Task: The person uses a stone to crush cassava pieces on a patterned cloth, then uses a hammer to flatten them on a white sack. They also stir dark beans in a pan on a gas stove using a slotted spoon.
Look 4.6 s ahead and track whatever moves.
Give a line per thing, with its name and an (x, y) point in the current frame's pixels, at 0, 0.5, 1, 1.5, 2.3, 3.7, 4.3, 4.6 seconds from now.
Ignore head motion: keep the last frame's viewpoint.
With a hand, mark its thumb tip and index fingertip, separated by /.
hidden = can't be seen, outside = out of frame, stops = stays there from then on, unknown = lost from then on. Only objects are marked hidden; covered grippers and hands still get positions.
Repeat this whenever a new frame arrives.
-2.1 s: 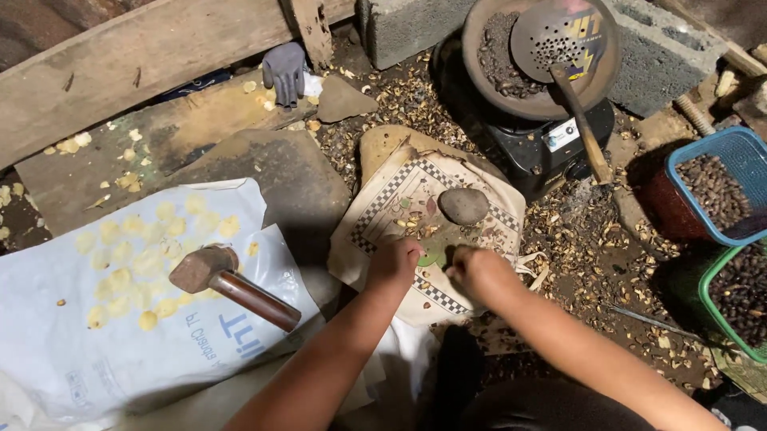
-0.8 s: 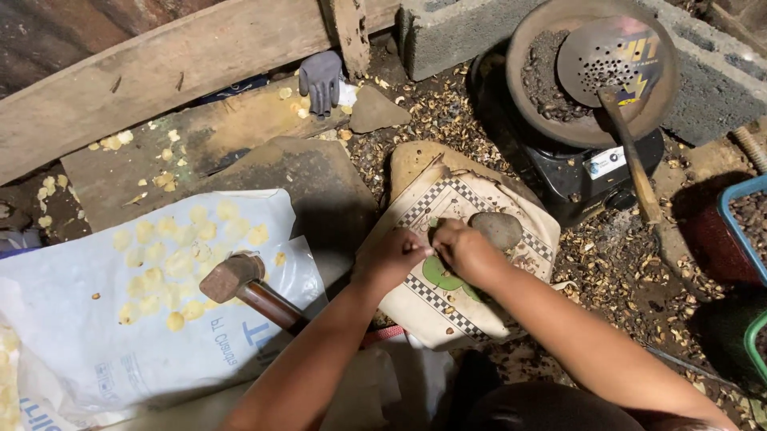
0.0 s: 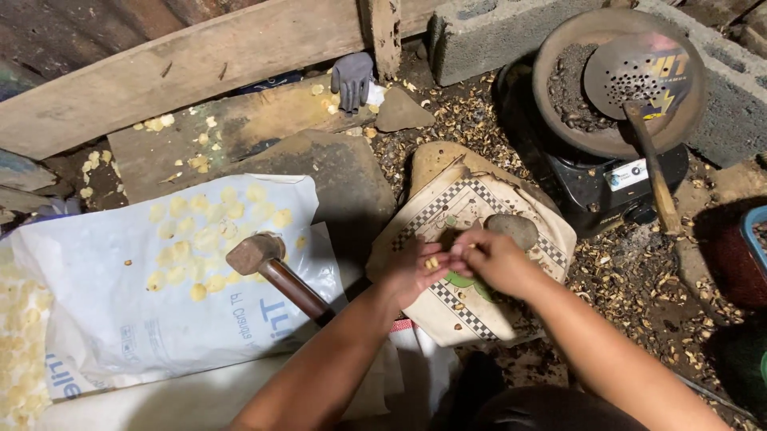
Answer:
hammer with wooden handle: (276, 273) (276, 273) (246, 244) (291, 174) (277, 193) (299, 271) (300, 211) (293, 233)
handful of pale yellow kernels: (431, 262) (303, 246) (175, 231) hidden hidden hidden hidden hidden
left hand: (428, 237)/(439, 249) (365, 184)/(381, 184) (168, 210)/(187, 211) (279, 196)/(282, 191) (215, 219)/(222, 208) (209, 226)/(203, 212) (281, 231)/(291, 210) (200, 229)/(193, 212)
right hand: (458, 255)/(459, 256) (459, 227)/(455, 217) (257, 256)/(281, 236) (300, 201)/(320, 196) (285, 204)/(309, 194) (306, 279)/(328, 252) (310, 238)/(318, 240) (296, 241)/(320, 230)

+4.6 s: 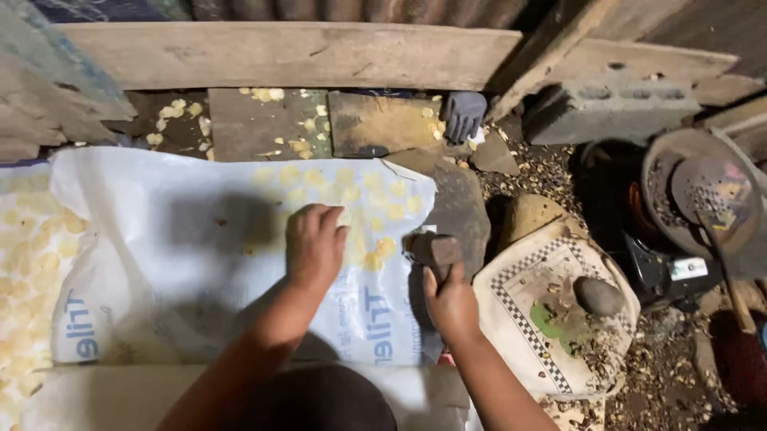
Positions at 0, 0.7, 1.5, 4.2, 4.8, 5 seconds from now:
hammer with wooden handle: (440, 259) (475, 236) (421, 269) (530, 323) stops
slotted spoon with wooden handle: (702, 219) (702, 219) (702, 219) (760, 243) (700, 241) outside
left hand: (346, 228)/(348, 210) (400, 255)/(405, 237) (342, 235)/(318, 197) (402, 332)/(410, 321) (398, 330)/(403, 317) (397, 333)/(402, 318)
right hand: (429, 266)/(449, 261) (463, 258)/(476, 265) (417, 275)/(438, 275) outside (730, 303)/(725, 302) outside

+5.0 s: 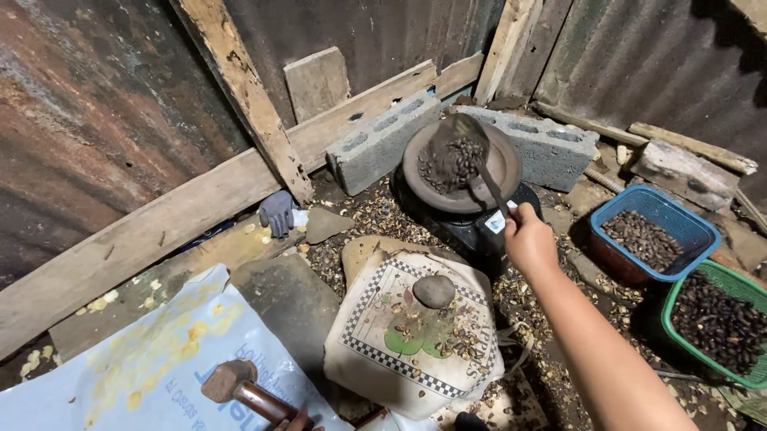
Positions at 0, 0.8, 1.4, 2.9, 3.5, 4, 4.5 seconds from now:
round grey stone: (434, 291) (434, 291) (434, 291) (434, 291) (488, 232) (417, 322) (417, 329)
checker-bordered cloth with apple print: (413, 332) (413, 332) (413, 332) (402, 331) (447, 300) (409, 317) (411, 325)
slotted spoon with wooden handle: (482, 166) (476, 169) (488, 167) (444, 186) (457, 180) (457, 180) (449, 184)
right hand: (508, 220)/(512, 215) (504, 221)/(509, 216) (513, 223)/(519, 215) (464, 235)/(477, 223) (481, 251)/(478, 209) (419, 318)/(413, 312) (507, 216)/(500, 221)

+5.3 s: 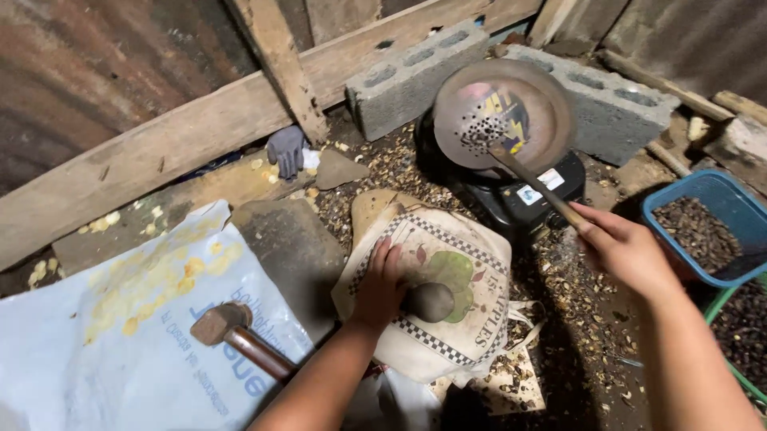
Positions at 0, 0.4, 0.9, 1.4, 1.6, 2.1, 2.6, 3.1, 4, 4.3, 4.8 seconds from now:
round grey stone: (429, 302) (429, 302) (429, 302) (484, 279) (480, 285) (453, 269) (453, 263) (418, 272) (405, 266) (411, 264) (384, 272)
slotted spoon with wooden handle: (496, 151) (472, 232) (486, 137) stops
left hand: (409, 283)/(399, 249) (415, 285)/(395, 238) (405, 283)/(404, 272) (436, 252)/(445, 231) (445, 250)/(459, 235) (416, 284)/(427, 259) (396, 280)/(393, 270) (405, 283)/(401, 269) (382, 287)/(383, 278) (383, 287)/(385, 277) (378, 295)/(365, 277)
right hand: (582, 228)/(571, 211) (577, 293)/(561, 261) (465, 267)/(456, 257) (477, 285)/(487, 264) (474, 295)/(487, 272) (448, 282)/(454, 256) (445, 270)/(451, 250) (417, 285)/(417, 258) (398, 281)/(399, 255) (403, 273)/(409, 251) (386, 284)/(382, 257)

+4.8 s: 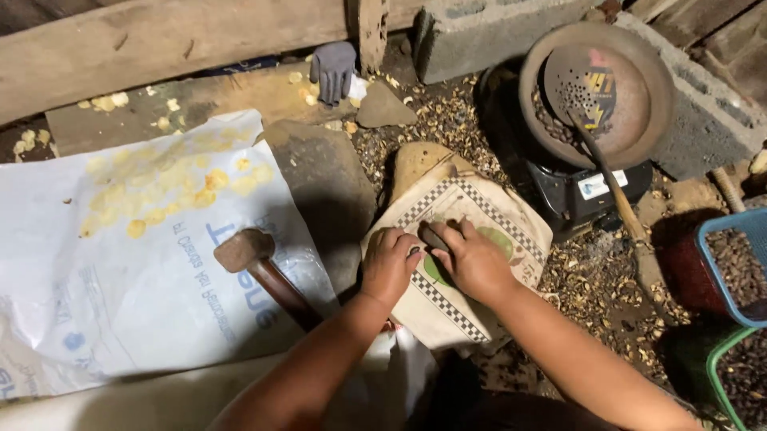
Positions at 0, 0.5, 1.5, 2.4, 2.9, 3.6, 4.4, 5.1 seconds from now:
hammer with wooden handle: (264, 271) (264, 271) (264, 271) (264, 271) (264, 271) (264, 271) (264, 271) (284, 247)
round grey stone: (434, 236) (441, 239) (447, 226) (496, 214) stops
handful of pale yellow kernels: hidden hidden hidden (455, 254) (449, 255) (441, 257) (309, 174) hidden
left hand: (421, 259)/(413, 237) (416, 247)/(419, 241) (437, 266)/(419, 221) (443, 247)/(443, 235) (457, 257)/(457, 252) (444, 245)/(446, 258) (319, 157)/(338, 160) (214, 220)/(215, 213)
right hand: (439, 250)/(442, 220) (441, 251)/(450, 226) (456, 242)/(452, 213) (481, 269)/(481, 264) (486, 270)/(489, 272) (486, 265)/(484, 261) (411, 244)/(406, 220) (282, 264)/(303, 247)

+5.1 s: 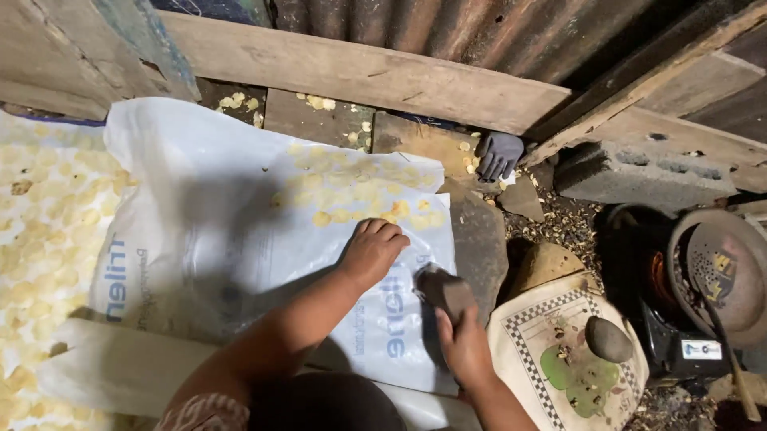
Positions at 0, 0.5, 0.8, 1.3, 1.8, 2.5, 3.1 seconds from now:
hammer with wooden handle: (448, 299) (503, 239) (446, 244) (447, 240) (431, 255) (436, 238) (415, 243)
left hand: (400, 249)/(405, 244) (422, 236)/(425, 233) (396, 238)/(398, 232) (400, 250)/(397, 243) (377, 250)/(377, 245) (367, 250)/(371, 239) (363, 248)/(364, 233)
right hand: (440, 314)/(460, 306) (479, 253)/(495, 246) (437, 253)/(459, 249) (438, 250)/(456, 248) (420, 261)/(440, 260) (421, 247)/(443, 239) (405, 252)/(423, 250)

